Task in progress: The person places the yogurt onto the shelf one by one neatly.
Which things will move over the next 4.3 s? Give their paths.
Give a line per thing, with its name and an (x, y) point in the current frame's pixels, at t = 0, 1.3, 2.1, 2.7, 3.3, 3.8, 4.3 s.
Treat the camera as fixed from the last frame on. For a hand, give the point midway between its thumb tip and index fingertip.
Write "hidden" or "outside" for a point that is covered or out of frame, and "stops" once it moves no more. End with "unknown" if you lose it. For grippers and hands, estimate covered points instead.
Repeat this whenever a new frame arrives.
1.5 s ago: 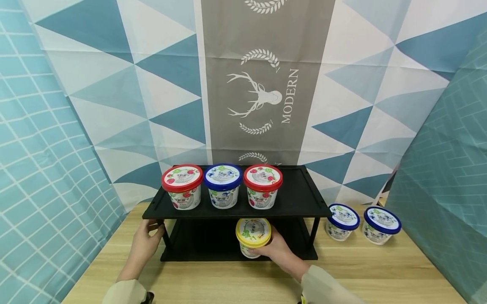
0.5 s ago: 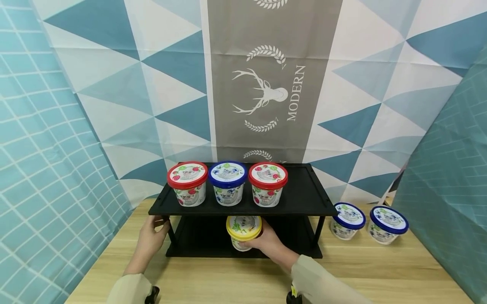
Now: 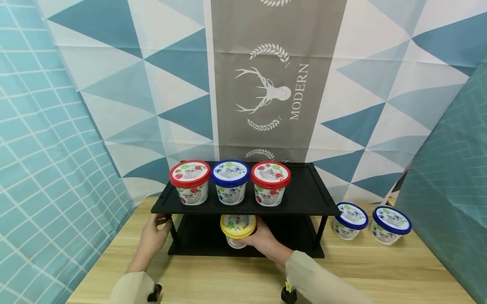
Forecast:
yellow-lidded yogurt cup: (238, 230) (215, 228) (208, 228) (203, 228) stops
right hand: (235, 228) (211, 226) (203, 226) (200, 227) (207, 229) (228, 223) (253, 220)

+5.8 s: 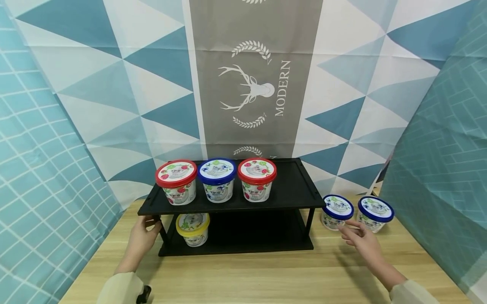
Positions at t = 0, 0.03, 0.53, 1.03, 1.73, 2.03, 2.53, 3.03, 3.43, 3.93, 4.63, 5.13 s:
blue-lidded yogurt cup: (336, 212) (336, 212) (336, 212) (336, 212) (337, 212) (339, 215) (346, 220) (344, 223) (338, 228) (331, 232) (321, 233) (311, 233)
right hand: (341, 224) (343, 225) (348, 222) (342, 216) (337, 214) (340, 217) (347, 222) (345, 228) (339, 233) (330, 236) (320, 238) (309, 238)

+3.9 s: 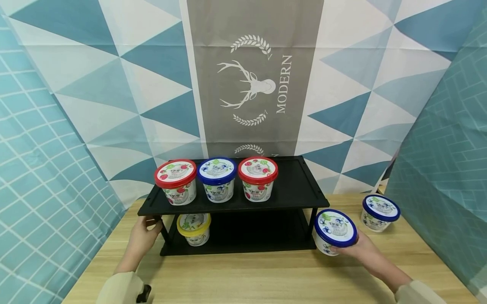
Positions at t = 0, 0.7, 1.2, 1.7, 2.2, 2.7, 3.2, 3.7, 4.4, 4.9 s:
blue-lidded yogurt cup: (334, 232) (324, 233) (313, 233) (302, 232) (294, 231) (291, 230) (287, 229) (283, 227) (273, 226) (269, 225)
right hand: (334, 236) (323, 237) (312, 238) (300, 235) (293, 233) (289, 232) (284, 232) (279, 230) (271, 226) (267, 225)

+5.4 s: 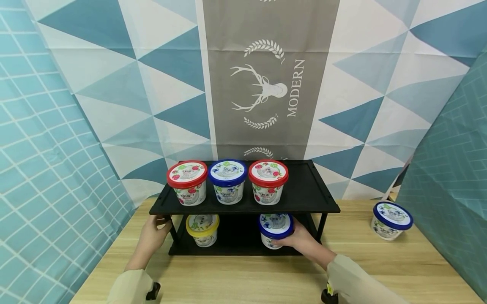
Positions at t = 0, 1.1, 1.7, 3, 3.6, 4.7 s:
blue-lidded yogurt cup: (275, 229) (269, 228) (264, 227) (254, 227) (249, 227) (238, 229)
right hand: (273, 227) (267, 227) (262, 226) (251, 224) (245, 225) (235, 227)

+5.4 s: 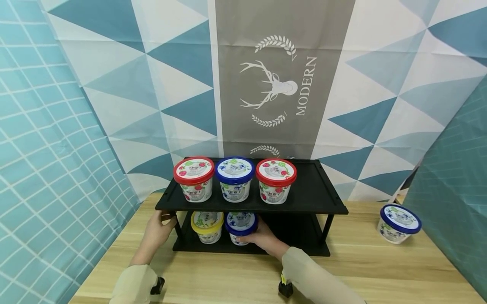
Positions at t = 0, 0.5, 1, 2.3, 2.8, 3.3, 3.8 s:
right hand: (239, 226) (246, 228) (266, 226) (316, 231) (353, 235) (381, 236) (404, 235)

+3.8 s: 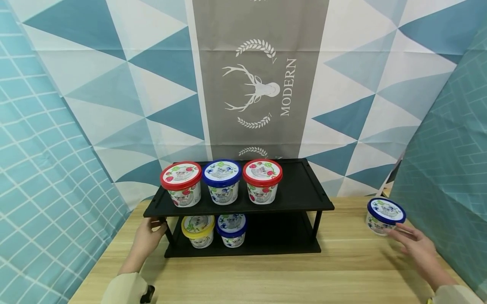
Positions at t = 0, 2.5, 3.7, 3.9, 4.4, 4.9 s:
blue-lidded yogurt cup: (384, 216) hidden (380, 224) (378, 225) (374, 229) (367, 231)

